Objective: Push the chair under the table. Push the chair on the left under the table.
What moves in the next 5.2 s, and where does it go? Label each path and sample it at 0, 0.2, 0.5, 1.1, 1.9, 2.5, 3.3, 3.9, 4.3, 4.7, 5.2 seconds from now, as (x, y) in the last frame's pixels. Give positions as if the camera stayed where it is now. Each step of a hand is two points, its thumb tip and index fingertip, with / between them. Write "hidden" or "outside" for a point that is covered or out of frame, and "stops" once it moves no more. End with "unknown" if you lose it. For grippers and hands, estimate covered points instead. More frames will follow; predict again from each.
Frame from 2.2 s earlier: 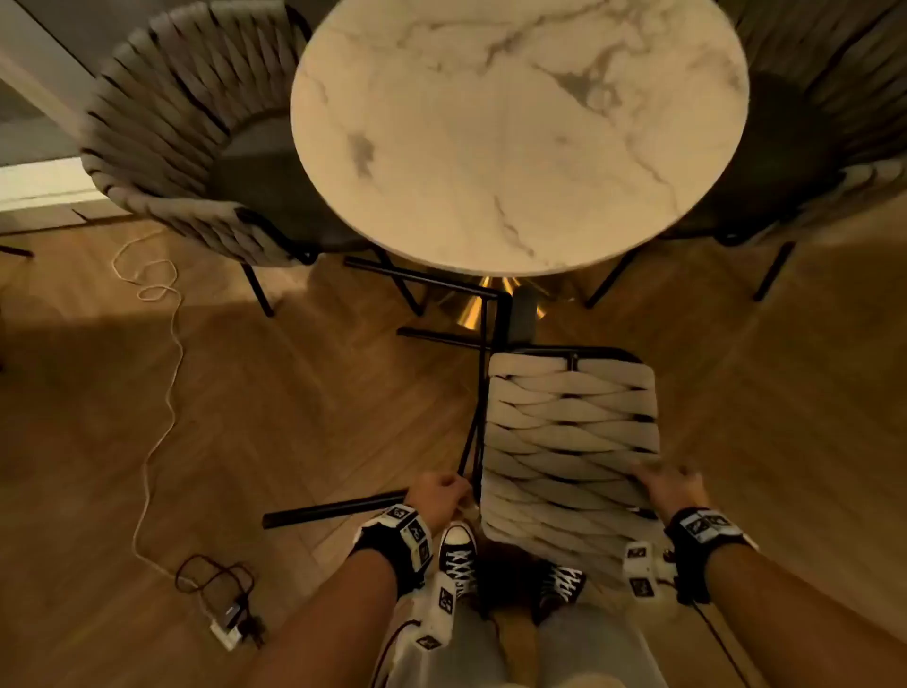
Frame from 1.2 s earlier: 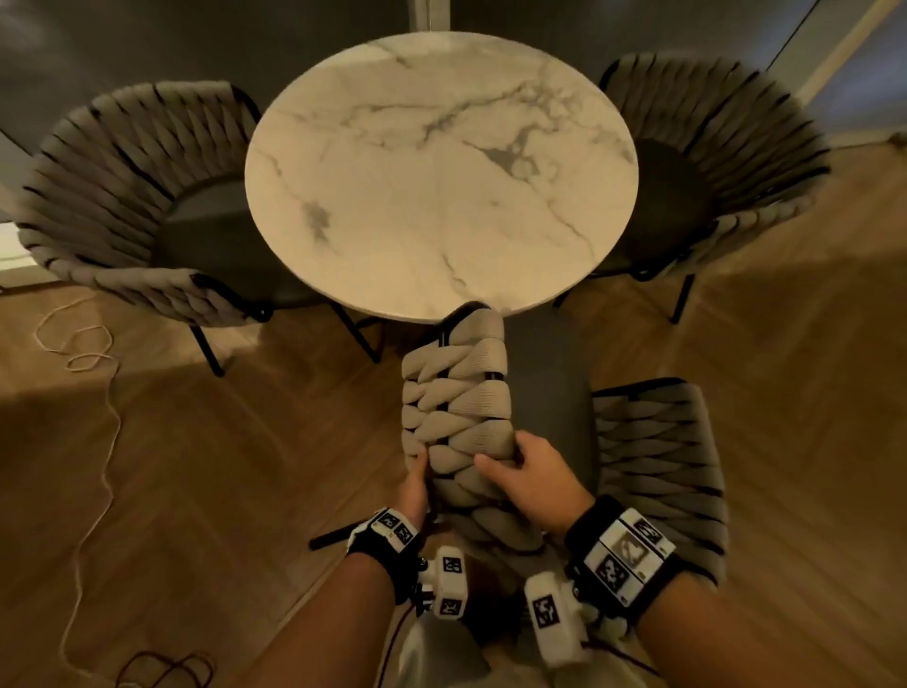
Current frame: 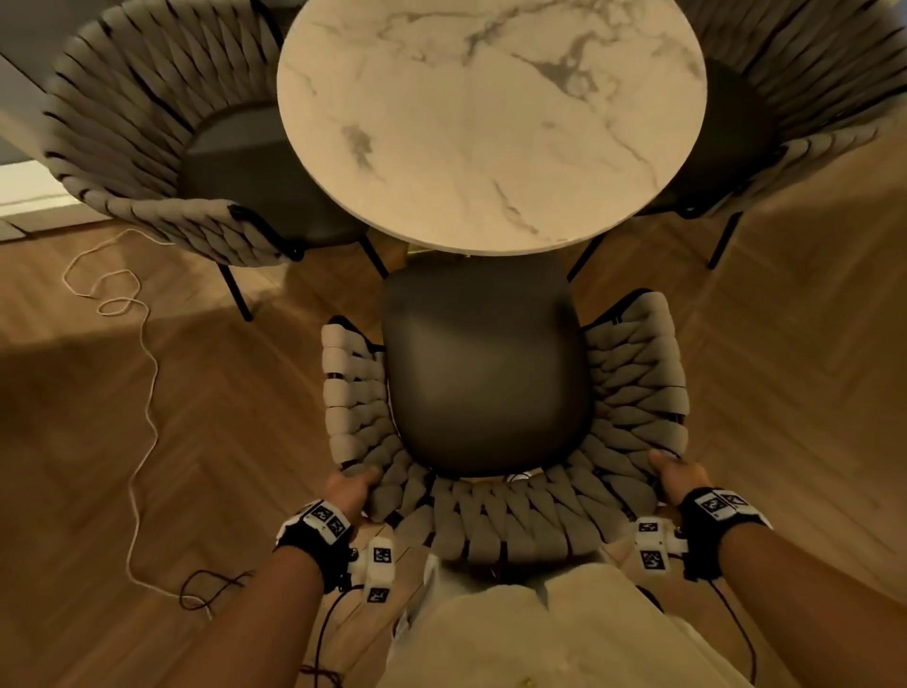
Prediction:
gray woven armchair: (496, 418) (502, 398) (504, 386) (496, 371) (506, 373) (505, 377) (501, 415) stops
gray woven armchair: (206, 156) (206, 156) (206, 156) (206, 156) (206, 156) (206, 156) (206, 156) (195, 143) (199, 144) (203, 148) (196, 136)
left hand: (383, 472)/(373, 468) (388, 438)/(368, 434) (398, 433)/(375, 446) (414, 432)/(428, 436) (432, 439)/(446, 448) (434, 449)/(441, 458) (263, 303)/(267, 324) (148, 229)/(137, 197) (148, 236)/(140, 216) (143, 230)/(148, 223) (146, 221)/(146, 216)
right hand: (646, 452)/(651, 461) (650, 436)/(657, 453) (652, 429)/(658, 447) (633, 411)/(612, 420) (630, 420)/(620, 422) (631, 423)/(625, 432) (397, 263)/(389, 256) (220, 227)/(223, 198) (228, 235)/(227, 220) (234, 230)/(232, 236) (232, 213)/(230, 220)

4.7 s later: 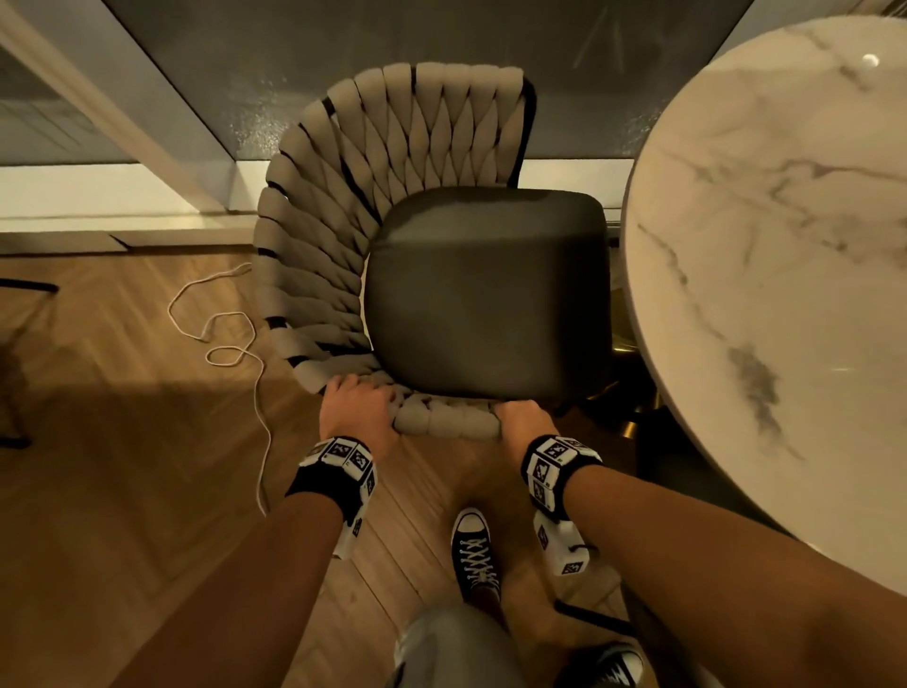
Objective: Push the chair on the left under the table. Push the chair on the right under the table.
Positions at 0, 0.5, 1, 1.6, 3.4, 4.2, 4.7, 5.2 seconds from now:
gray woven armchair: (439, 270) (430, 250) (427, 266) (426, 268) (353, 260) (353, 260) hidden hidden
left hand: (395, 423)/(393, 403) (392, 401)/(386, 386) (384, 426)/(377, 407) (380, 430)/(374, 410) (508, 574)/(495, 543) unknown
right hand: (504, 427)/(493, 426) (501, 399)/(490, 401) (496, 428)/(485, 429) (484, 437)/(484, 427) outside unknown

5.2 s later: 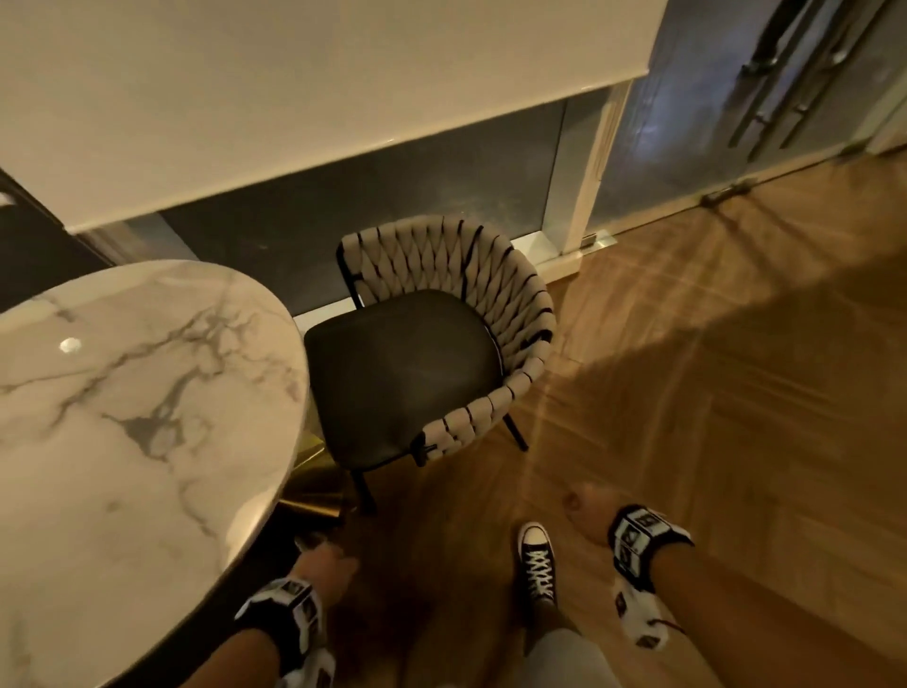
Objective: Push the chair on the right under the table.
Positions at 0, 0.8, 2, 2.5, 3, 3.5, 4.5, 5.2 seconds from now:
gray woven armchair: (432, 348) (439, 325) (428, 329) (435, 317) (433, 323) (436, 335) (434, 330) (442, 334)

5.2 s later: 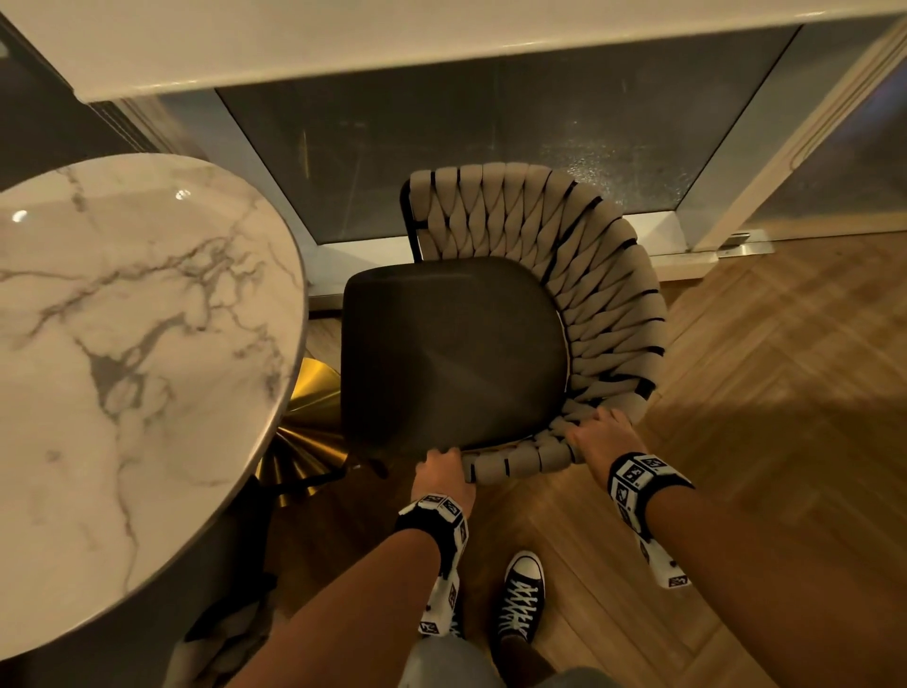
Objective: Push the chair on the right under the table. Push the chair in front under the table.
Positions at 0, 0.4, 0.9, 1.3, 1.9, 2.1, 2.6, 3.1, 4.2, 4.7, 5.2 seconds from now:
gray woven armchair: (156, 624) (156, 624) (156, 624) (156, 624) (156, 624) (156, 624) outside outside outside outside outside
left hand: (464, 478)/(459, 467) (463, 481)/(458, 466) (459, 486)/(454, 474) (319, 574)/(329, 565) outside outside outside outside outside outside outside
right hand: (582, 442)/(569, 429) (577, 442)/(572, 437) (586, 458)/(575, 446) (519, 521)/(523, 485) outside outside outside outside outside outside outside

